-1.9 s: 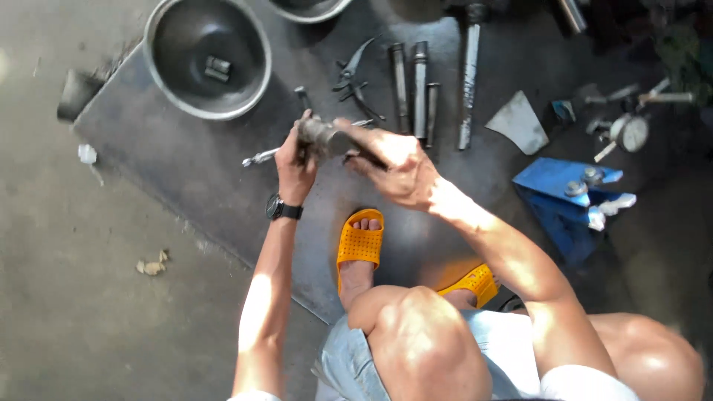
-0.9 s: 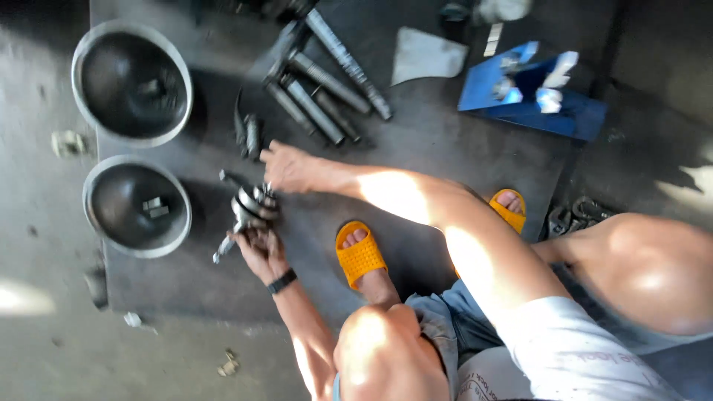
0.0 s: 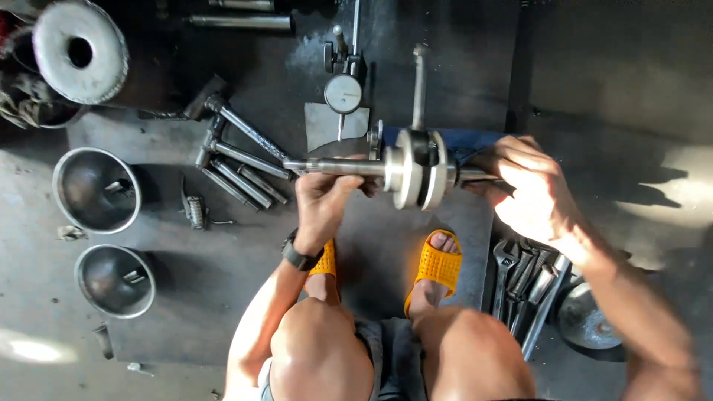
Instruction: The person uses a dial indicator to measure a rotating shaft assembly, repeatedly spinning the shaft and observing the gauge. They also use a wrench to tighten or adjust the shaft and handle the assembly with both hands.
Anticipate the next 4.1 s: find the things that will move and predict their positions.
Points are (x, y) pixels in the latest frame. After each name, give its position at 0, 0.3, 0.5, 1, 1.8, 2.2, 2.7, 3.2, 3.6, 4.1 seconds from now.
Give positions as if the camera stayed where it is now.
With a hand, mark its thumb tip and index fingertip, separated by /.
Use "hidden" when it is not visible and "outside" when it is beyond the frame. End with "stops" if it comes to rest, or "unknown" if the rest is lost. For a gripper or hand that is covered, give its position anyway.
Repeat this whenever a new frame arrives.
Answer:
left hand: (363, 175)/(368, 160) (360, 163)/(365, 157) (359, 157)/(362, 147) (358, 156)/(361, 151) (361, 212)/(364, 212) (358, 212)/(360, 213) stops
right hand: (465, 185)/(470, 167) (439, 167)/(443, 154) (437, 160)/(444, 153) (449, 157)/(446, 143) (446, 158)/(452, 151) (445, 165)/(460, 124) (461, 162)/(467, 165) (469, 152)/(466, 172) (455, 152)/(456, 139) (452, 167)/(462, 140)

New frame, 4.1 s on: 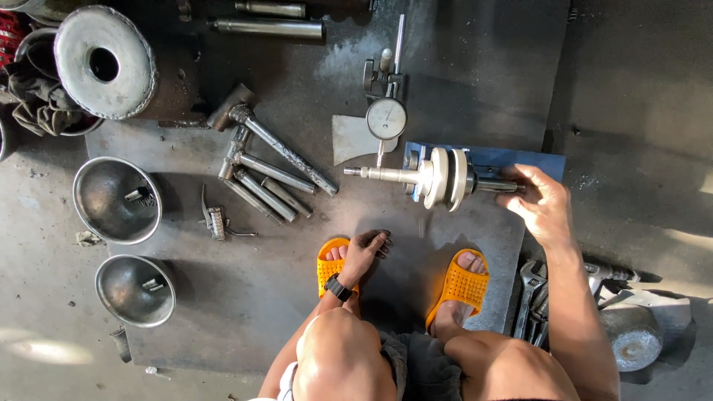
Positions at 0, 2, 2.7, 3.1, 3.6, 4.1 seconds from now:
steel crankshaft with connecting rod: (446, 178) (436, 213) (453, 183) (448, 177) (444, 177) (446, 188)
left hand: (386, 232)/(388, 236) (409, 177)/(437, 161) (410, 190)/(410, 182) (403, 180)/(404, 175) (364, 156)/(360, 137) (372, 95)/(371, 55)
right hand: (499, 200)/(511, 171) (514, 218)/(521, 183) (493, 192)/(503, 185) (492, 189)/(502, 181) (542, 175)/(533, 172) (532, 189)/(532, 193)

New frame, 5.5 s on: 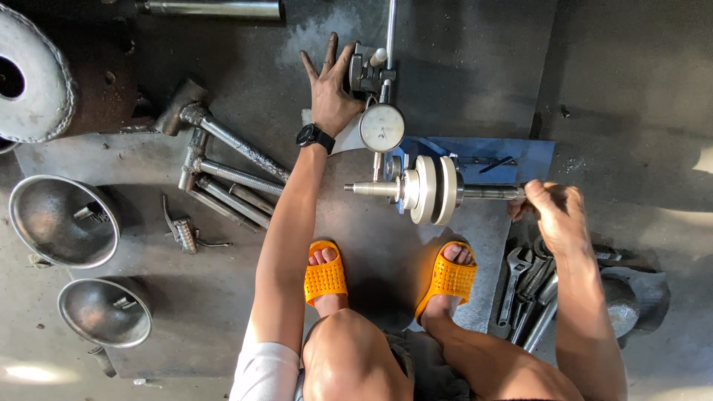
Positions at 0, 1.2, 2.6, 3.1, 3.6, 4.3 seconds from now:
left hand: (370, 93)/(354, 42) (368, 96)/(354, 42) (368, 231)/(373, 242) (377, 235)/(376, 245) stops
right hand: (531, 190)/(519, 208) (516, 206)/(517, 174) (529, 190)/(520, 179) (519, 198)/(525, 185) (527, 185)/(516, 196) (537, 190)/(519, 178)

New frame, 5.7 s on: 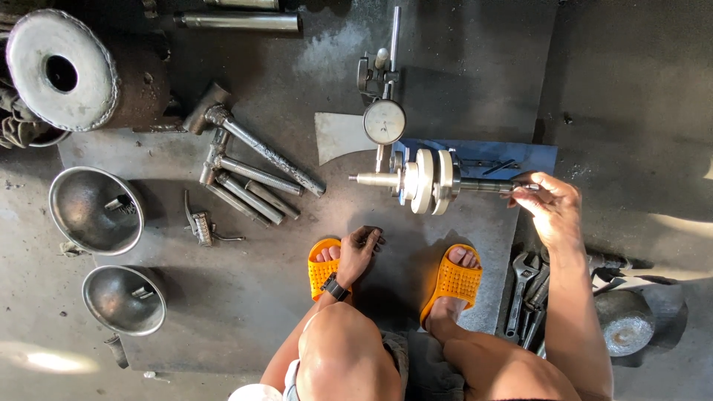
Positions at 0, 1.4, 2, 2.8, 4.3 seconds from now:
left hand: (380, 230)/(381, 237) (380, 230)/(381, 237) (380, 229)/(381, 237) (379, 231)/(380, 234) (361, 232)/(363, 232)
right hand: (512, 194)/(513, 185) (512, 195)/(516, 179) (513, 192)/(516, 187) (512, 204)/(522, 178) (423, 195)/(436, 151)

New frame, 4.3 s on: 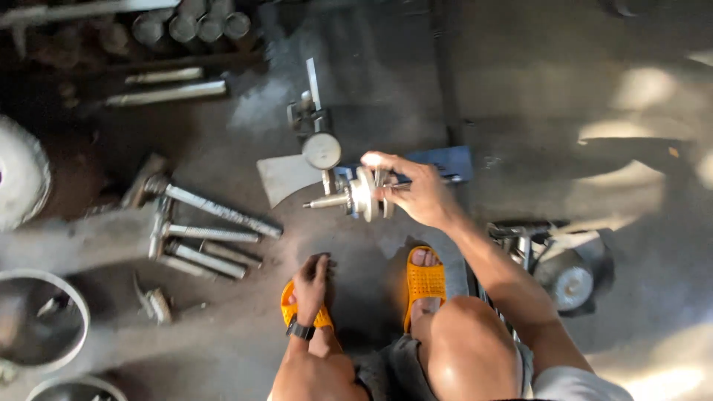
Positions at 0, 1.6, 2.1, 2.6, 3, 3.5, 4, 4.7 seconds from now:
steel crankshaft with connecting rod: (373, 193) hidden (187, 374) (132, 304) (210, 209) (118, 64) outside outside

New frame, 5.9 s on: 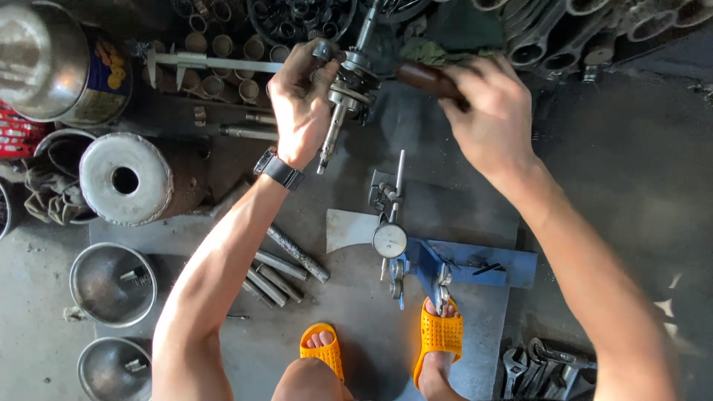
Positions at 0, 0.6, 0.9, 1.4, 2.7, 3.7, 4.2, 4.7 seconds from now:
steel crankshaft with connecting rod: (351, 85) (85, 352) outside outside outside outside outside outside
brown oil squeeze bottle: (426, 78) (357, 100) stops
left hand: (333, 61)/(334, 53) (5, 367)/(55, 301) outside outside outside outside outside outside
right hand: (445, 98)/(445, 74) (69, 318)/(88, 284) outside outside (123, 336)/(93, 344) (421, 171)/(424, 172) outside outside

